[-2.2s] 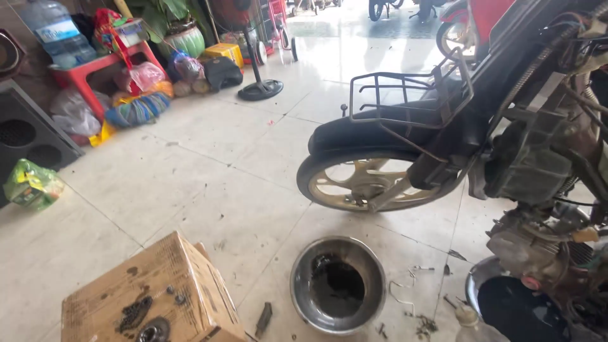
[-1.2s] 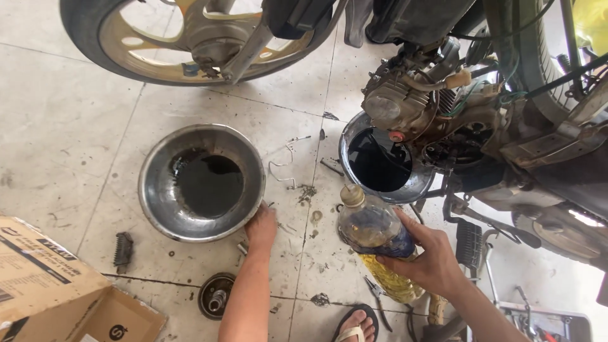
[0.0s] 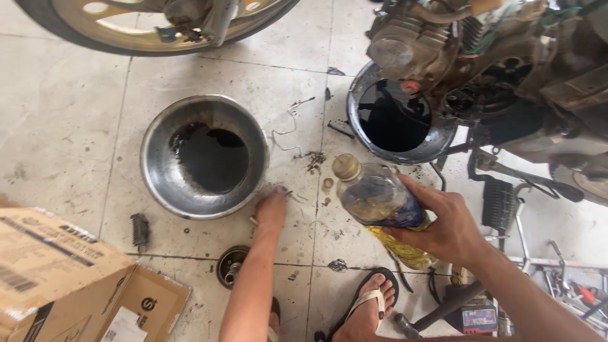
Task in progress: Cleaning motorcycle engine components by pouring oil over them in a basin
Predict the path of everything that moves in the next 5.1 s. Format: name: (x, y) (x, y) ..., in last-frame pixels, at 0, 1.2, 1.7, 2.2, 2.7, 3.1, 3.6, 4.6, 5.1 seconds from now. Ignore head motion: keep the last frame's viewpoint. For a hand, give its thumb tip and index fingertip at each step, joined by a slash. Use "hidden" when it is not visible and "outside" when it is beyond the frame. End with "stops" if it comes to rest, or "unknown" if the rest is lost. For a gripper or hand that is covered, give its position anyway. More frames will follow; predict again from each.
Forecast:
plastic oil bottle with blue label: (389, 211) (360, 205) (332, 199) (319, 196) (311, 188) (308, 189) (306, 192) (307, 194) (307, 188)
handful of dark bolts: (283, 193) (275, 171) (253, 178) (249, 175) (243, 176) (243, 174) (243, 172) (243, 173) (243, 168)
left hand: (281, 193)/(276, 196) (272, 164)/(280, 163) (237, 157)/(255, 172) (230, 156)/(243, 163) (242, 166)/(243, 152) (241, 167)/(245, 149) (232, 154)/(242, 153) (225, 160)/(237, 160) (230, 159)/(242, 142)
right hand: (386, 232)/(394, 174) (361, 220)/(351, 174) (339, 212)/(317, 177) (327, 207)/(303, 174) (319, 197)/(300, 165) (317, 199)/(297, 165) (315, 204)/(293, 169) (319, 206)/(295, 172) (319, 201)/(297, 165)

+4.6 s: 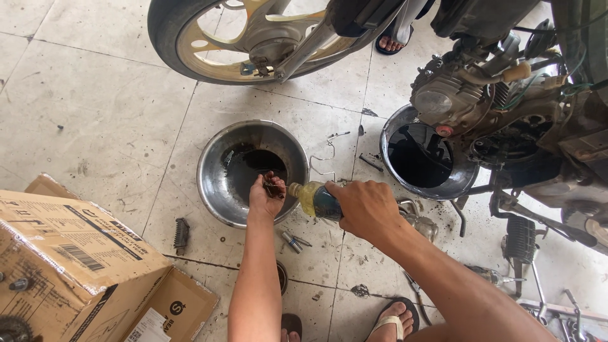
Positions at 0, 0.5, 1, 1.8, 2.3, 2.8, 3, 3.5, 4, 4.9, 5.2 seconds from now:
left hand: (256, 173)/(269, 173) (267, 171)/(278, 157) (269, 165)/(279, 172) (251, 172)/(260, 176) (265, 177)/(268, 177) (258, 169)/(266, 174) (260, 167)/(269, 174) (263, 166)/(276, 173) (252, 170)/(280, 158) (271, 170)/(279, 163) (261, 178)/(270, 179)

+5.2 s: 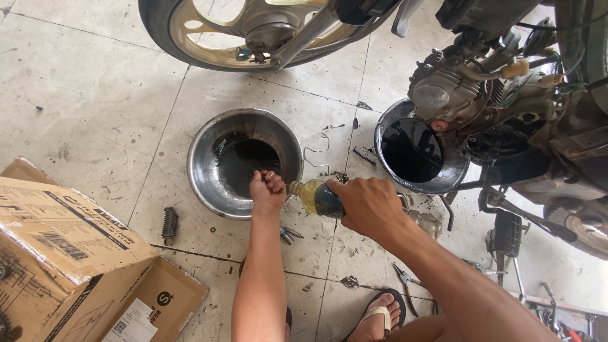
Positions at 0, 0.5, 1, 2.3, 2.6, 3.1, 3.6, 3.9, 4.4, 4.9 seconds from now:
plastic oil bottle with blue label: (343, 203) (345, 199) (344, 199) (357, 204) (361, 203) (360, 201) (358, 202) (358, 197) (378, 184) (392, 181)
handful of dark bolts: (272, 181) (272, 181) (274, 180) (278, 180) (275, 187) (279, 175) (150, 215) (59, 243) outside hidden
left hand: (252, 171)/(261, 173) (254, 170)/(268, 159) (259, 166)/(274, 157) (259, 160)/(270, 170) (258, 166)/(269, 174) (264, 150)/(275, 162) (273, 132)/(278, 150) (70, 147)/(69, 139) outside outside
right hand: (354, 212)/(332, 182) (352, 212)/(336, 178) (351, 212)/(335, 177) (351, 217)/(361, 171) (356, 216)/(366, 171) (355, 216)/(366, 168) (356, 218)/(365, 171) (359, 209)/(367, 161) (374, 200)/(392, 147) (386, 196)/(406, 146)

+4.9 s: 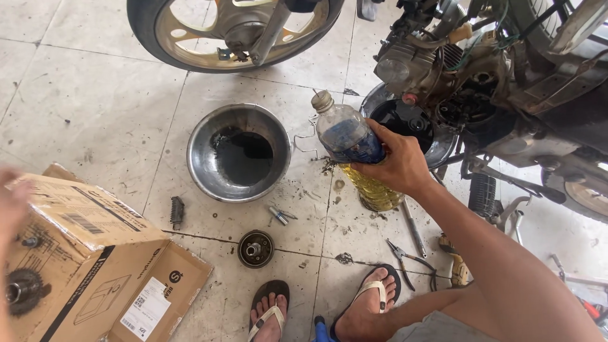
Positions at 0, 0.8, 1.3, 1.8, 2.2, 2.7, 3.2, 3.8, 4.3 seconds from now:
plastic oil bottle with blue label: (356, 152) (378, 177) (335, 184) (314, 175) stops
silver metal pin: (287, 214) (273, 181) (263, 159) (254, 156) (253, 152) (255, 148) (257, 150) (257, 154) (253, 153)
left hand: (34, 177)/(20, 170) (293, 201)/(294, 200) (267, 168)/(263, 156) (264, 163)/(258, 151) (264, 160)/(258, 149) (261, 156)/(259, 147) (265, 156)/(260, 151) (265, 157)/(261, 152) (261, 152)/(266, 153)
right hand: (353, 165)/(365, 119) (377, 191)/(373, 148) (338, 190)/(322, 165) (315, 183)/(304, 161) (315, 181)/(305, 160) (316, 177)/(305, 155) (316, 177)/(305, 156) (318, 183)/(305, 162) (319, 178)/(306, 157)

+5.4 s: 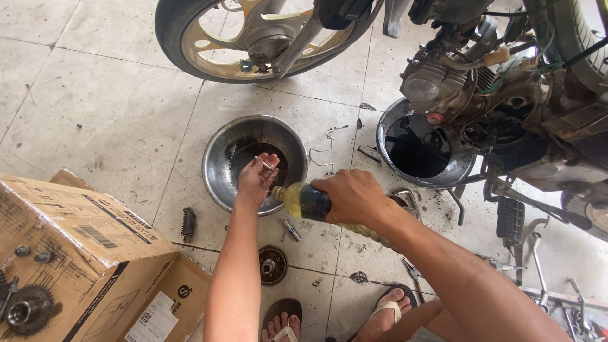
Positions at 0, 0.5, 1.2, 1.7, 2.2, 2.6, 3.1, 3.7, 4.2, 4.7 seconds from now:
plastic oil bottle with blue label: (331, 208) (332, 203) (334, 203) (340, 199) (350, 196) (389, 205) (391, 215) (392, 204) (432, 180) (450, 188)
silver metal pin: (266, 164) (260, 162) (268, 170) (280, 174) (255, 155) (272, 184) (198, 203) (29, 248) hidden hidden
left hand: (258, 158)/(263, 155) (247, 154)/(255, 150) (246, 151)/(264, 161) (282, 169)/(279, 173) (260, 154)/(264, 151) (274, 188)/(272, 188) (158, 208)/(149, 200) (30, 247)/(25, 241) (317, 204)/(316, 198) (385, 226)/(381, 201)
right hand: (335, 212)/(319, 190) (336, 211)/(319, 186) (339, 209)/(323, 187) (342, 204)/(327, 179) (348, 206)/(347, 166) (385, 219)/(388, 177) (391, 228)/(393, 180) (394, 220)/(402, 171) (420, 198)/(445, 153) (443, 211)/(465, 163)

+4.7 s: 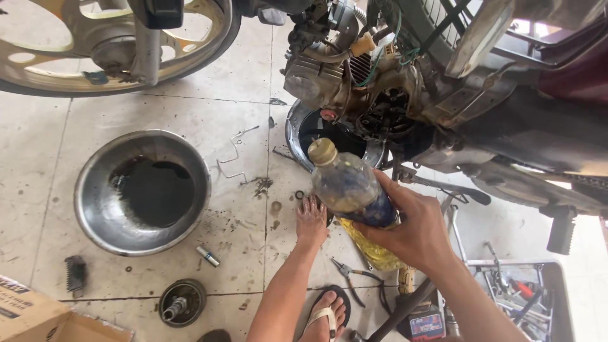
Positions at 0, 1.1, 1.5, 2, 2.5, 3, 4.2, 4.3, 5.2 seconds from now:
plastic oil bottle with blue label: (360, 201) (330, 170) (368, 227) (342, 218) (272, 226) (245, 229) (243, 226) (241, 228) (242, 235)
round dark metal plate: (325, 216) (267, 246) (288, 254) stops
small dark washer: (299, 195) (299, 195) (299, 195) (254, 196) (196, 198) (177, 200) (180, 198) (176, 200) hidden
left hand: (328, 230)/(322, 204) (272, 258)/(261, 216) (289, 195)/(290, 179) (278, 181)/(278, 173) (196, 192)/(207, 194) (184, 191)/(194, 194) (192, 187)/(196, 189) (186, 188)/(195, 190) (155, 174)/(186, 197)
right hand: (356, 228)/(372, 171) (323, 190)/(345, 124) (371, 249)/(375, 186) (344, 235)/(335, 186) (271, 234)/(255, 196) (243, 235)/(228, 202) (245, 234)/(232, 211) (241, 238)/(227, 214) (240, 243)/(225, 218)

